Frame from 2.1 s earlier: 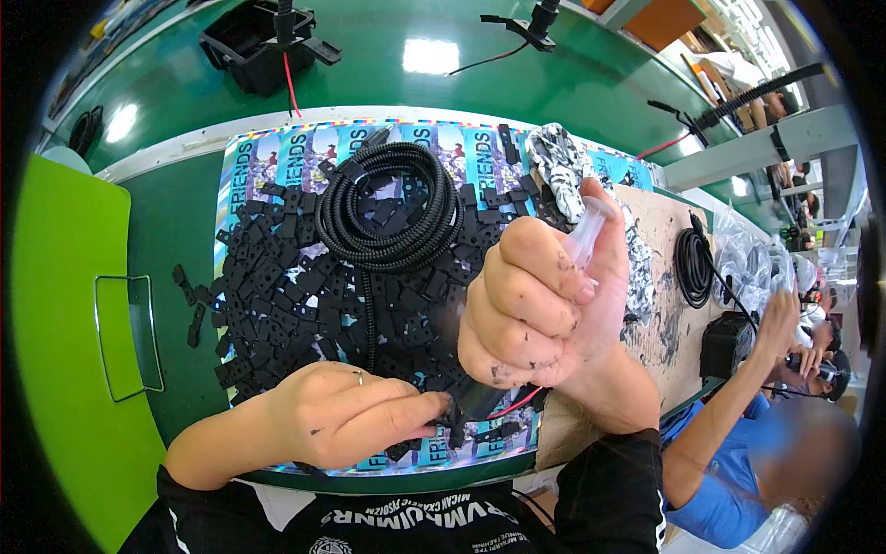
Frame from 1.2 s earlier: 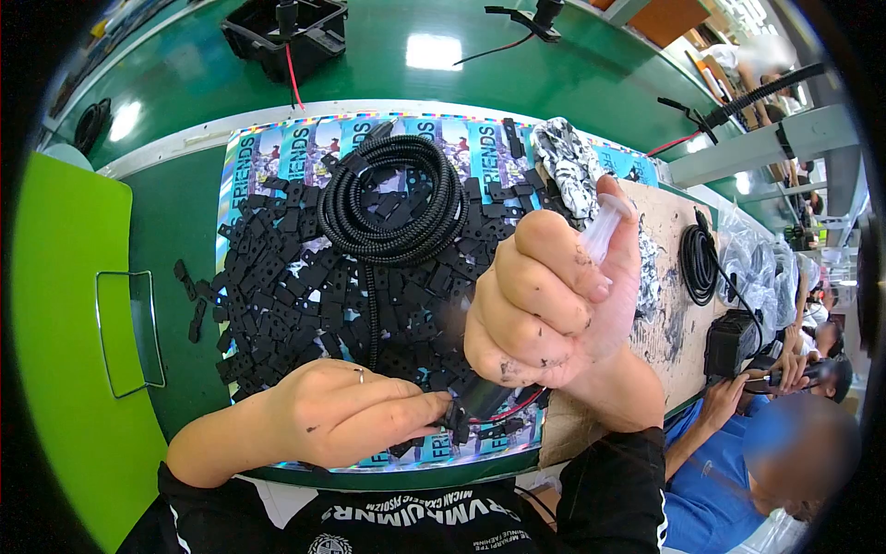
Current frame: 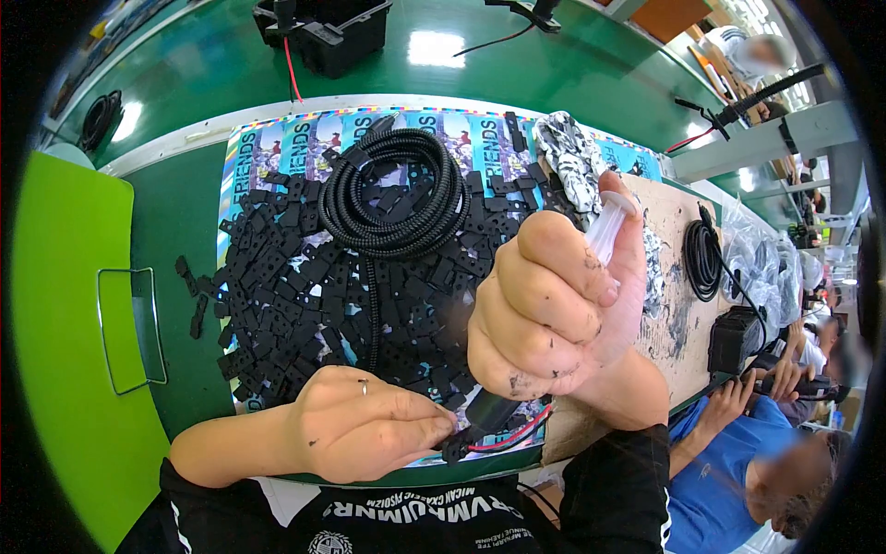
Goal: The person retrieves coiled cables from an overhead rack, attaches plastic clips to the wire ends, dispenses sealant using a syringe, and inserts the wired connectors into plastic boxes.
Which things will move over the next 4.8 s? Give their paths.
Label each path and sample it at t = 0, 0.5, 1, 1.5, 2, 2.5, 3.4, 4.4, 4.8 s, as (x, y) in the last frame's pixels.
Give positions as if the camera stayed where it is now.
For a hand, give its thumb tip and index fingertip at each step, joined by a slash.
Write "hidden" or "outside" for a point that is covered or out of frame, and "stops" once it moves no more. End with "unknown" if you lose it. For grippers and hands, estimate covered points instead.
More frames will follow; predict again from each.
clear plastic syringe: (550, 312) (560, 302) (550, 289) (535, 302) (537, 239) (547, 256) (564, 288) stops
coiled black corrugated cable: (393, 194) (399, 192) (400, 195) (394, 198) (376, 197) (374, 198) (376, 199) (665, 165) (635, 191)
black plastic box: (325, 30) (325, 30) (325, 30) (325, 30) (325, 30) (325, 30) (325, 30) outside (483, 21)
flat black clip: (455, 445) (446, 419) (418, 384) (419, 371) (414, 354) (433, 359) (412, 368) (754, 194) (737, 118)
left hand: (436, 436)/(439, 422) (422, 422)/(432, 405) (406, 385)/(412, 395) (415, 384)/(393, 365) (397, 374)/(365, 350) (389, 382)/(389, 380) (426, 420)/(398, 391) (547, 42)/(535, 33) (559, 22)/(504, 1)
right hand: (617, 163)/(617, 294) (648, 159)/(635, 280) (647, 163)/(628, 265) (640, 171)/(623, 267) (520, 260)/(562, 234) (465, 372)/(449, 335) (426, 362)/(408, 331) (767, 234)/(727, 206) (746, 141)/(736, 140)

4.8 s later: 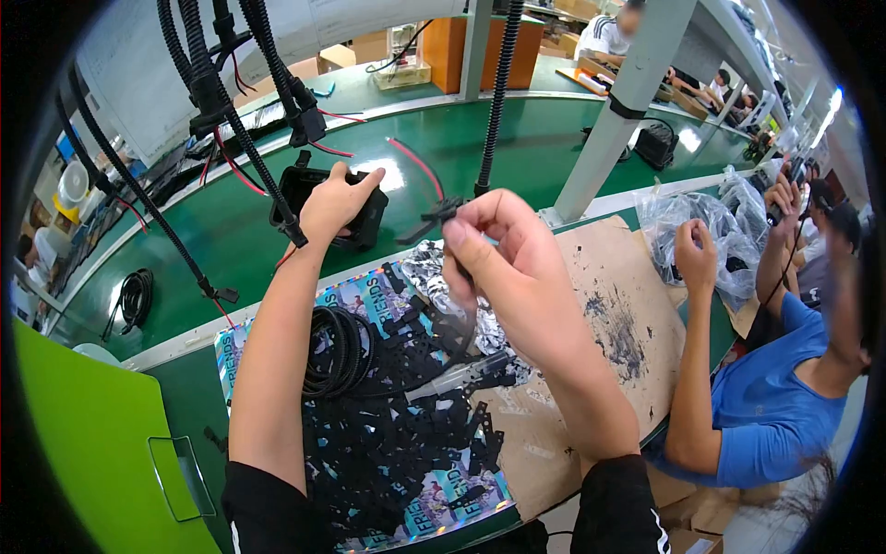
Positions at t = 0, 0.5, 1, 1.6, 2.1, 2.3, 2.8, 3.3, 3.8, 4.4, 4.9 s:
coiled black corrugated cable: (332, 352) (285, 372) (247, 371) (246, 369) (244, 367) (257, 375) (249, 369) (235, 383) (244, 378) (253, 367) (259, 358)
black plastic box: (330, 208) (229, 283) (256, 450) (296, 403) (300, 423) (288, 435) (278, 440) (259, 418) (274, 426) (303, 409) (307, 409)
flat black clip: (432, 219) (385, 295) (336, 442) (332, 417) (351, 390) (315, 416) (319, 440) (345, 463) (345, 446) (322, 438) (325, 403)
left hand: (379, 174)/(346, 172) (193, 334)/(183, 238) (216, 428)/(274, 372) (241, 410)/(277, 344) (237, 405)/(277, 364) (235, 417)/(278, 379) (234, 440)/(291, 386) (326, 506)/(250, 359) (312, 482)/(315, 444) (331, 489)/(318, 439) (318, 476)/(306, 411)
right hand: (444, 232)/(449, 231) (400, 304)/(399, 271) (354, 432)/(326, 442) (355, 426)/(345, 406) (371, 386)/(346, 398) (341, 411)/(331, 436) (351, 432)/(323, 465) (340, 456)/(332, 459) (341, 445)/(340, 440) (335, 437)/(333, 429) (341, 408)/(333, 392)

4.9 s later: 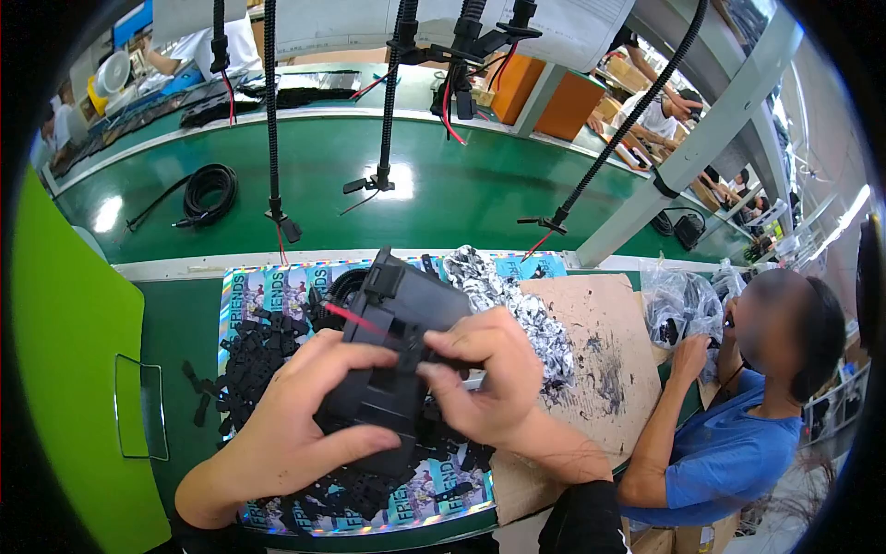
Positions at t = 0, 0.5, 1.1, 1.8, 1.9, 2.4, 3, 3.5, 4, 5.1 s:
coiled black corrugated cable: (349, 291) (403, 348) hidden hidden hidden hidden hidden hidden (406, 375) (648, 397)
black plastic box: (392, 353) (336, 290) (383, 331) (399, 335) (397, 333) (379, 321) (383, 335) (385, 331) (361, 330) (287, 445)
flat black clip: (410, 352) (433, 315) (423, 342) (403, 342) (400, 340) (378, 331) (374, 332) (373, 335) (348, 341) hidden
left hand: (386, 425)/(386, 356) (308, 300)/(302, 232) (350, 325)/(346, 267) (367, 343)/(357, 277) (367, 340)/(357, 274) (357, 331)/(346, 264) (354, 318)/(359, 272) (360, 348)/(363, 281) (317, 354)/(332, 293) (214, 490)/(194, 391)
right hand: (418, 361)/(433, 339) (443, 345)/(452, 333) (438, 371)/(454, 357) (421, 372)/(430, 358) (416, 367)/(426, 350) (414, 358)/(410, 345) (399, 354)/(395, 344) (392, 366)/(389, 346) (437, 340)/(412, 319) (691, 360)/(713, 318)

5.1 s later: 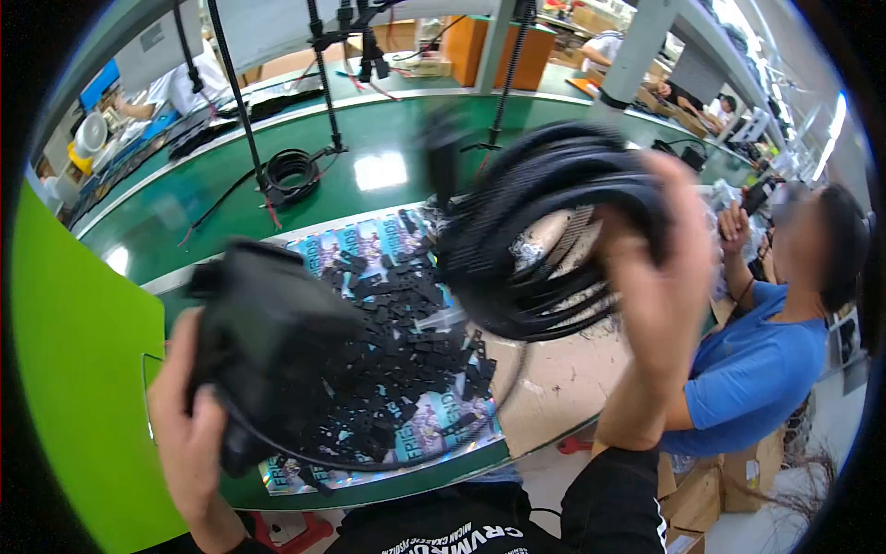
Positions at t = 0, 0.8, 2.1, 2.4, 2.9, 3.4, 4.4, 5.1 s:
coiled black corrugated cable: (554, 231) (598, 232) (562, 223) stops
black plastic box: (270, 353) (611, 310) (624, 274) stops
coiled black corrugated cable: (289, 176) (289, 176) (246, 290) (319, 253) (315, 236) (285, 228) (316, 220) (305, 220)
flat black clip: hidden hidden hidden hidden hidden hidden (342, 242) (322, 249)
left hand: (209, 400)/(196, 314) (604, 300)/(591, 295) (212, 238)/(251, 233) (149, 239)/(164, 228) (147, 226)/(175, 231) (272, 275)/(291, 306) (294, 277)/(302, 269) (311, 293)/(313, 287)
right hand: (607, 199)/(617, 155) (594, 223)/(599, 205) (278, 318)/(255, 300) (386, 263)/(354, 261) (359, 262)/(338, 244) (358, 288)/(356, 286) (343, 247)/(335, 234) (334, 270)/(332, 239)

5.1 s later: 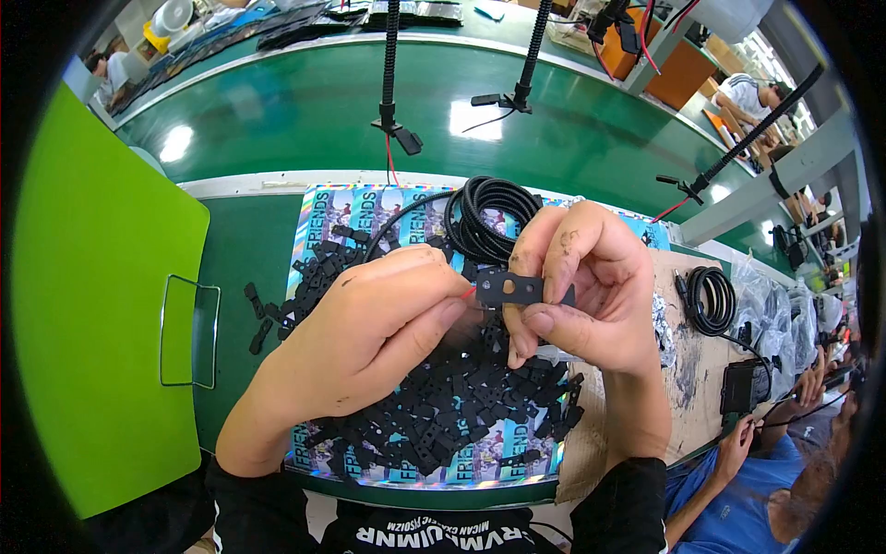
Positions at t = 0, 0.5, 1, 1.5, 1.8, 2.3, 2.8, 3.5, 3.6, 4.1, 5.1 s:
clear plastic syringe: (562, 353) (562, 353) (562, 353) (562, 353) (562, 353) (562, 353) (565, 343) (569, 330) (620, 294) (615, 297) (518, 331)
flat black clip: (521, 289) (495, 295) (485, 274) (469, 279) (560, 262) (500, 289) (488, 305) (461, 358) (466, 373) (467, 396) (463, 416)
left hand: (453, 319)/(456, 310) (453, 308)/(452, 307) (456, 298)/(453, 304) (449, 309)/(452, 299) (450, 322)/(468, 292) (466, 321)/(478, 284) (450, 344)/(466, 312) (430, 368)/(453, 318) (443, 389)/(467, 354) (459, 404)/(468, 388) (464, 438)/(455, 415)
right hand: (531, 332)/(547, 284) (499, 323)/(500, 291) (496, 303)/(514, 273) (485, 292)/(489, 268) (580, 264)/(587, 236) (515, 295)/(534, 284) (499, 316)/(504, 295) (573, 352)/(576, 324) (610, 307)/(602, 290) (609, 288)/(598, 323) (567, 230)/(569, 297)

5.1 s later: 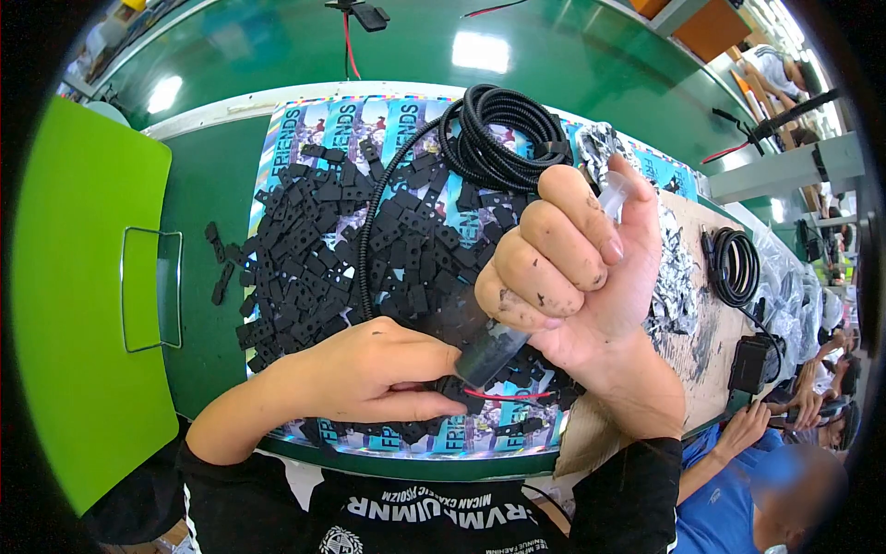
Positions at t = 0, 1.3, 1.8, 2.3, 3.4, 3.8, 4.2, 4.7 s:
flat black clip: (454, 391) (459, 397) (462, 395) (467, 393) (467, 392) (468, 390) (465, 383) (461, 370)
left hand: (455, 420)/(445, 388) (440, 403)/(451, 388) (441, 403)/(465, 384) (450, 403)/(458, 381) (451, 404)/(452, 376) (453, 402)/(442, 371) (451, 405)/(434, 370) (453, 401)/(432, 363)
right hand: (618, 146)/(618, 245) (596, 148)/(603, 260) (590, 147)/(603, 257) (598, 143)/(608, 250) (598, 143)/(610, 245) (598, 142)/(611, 240) stops

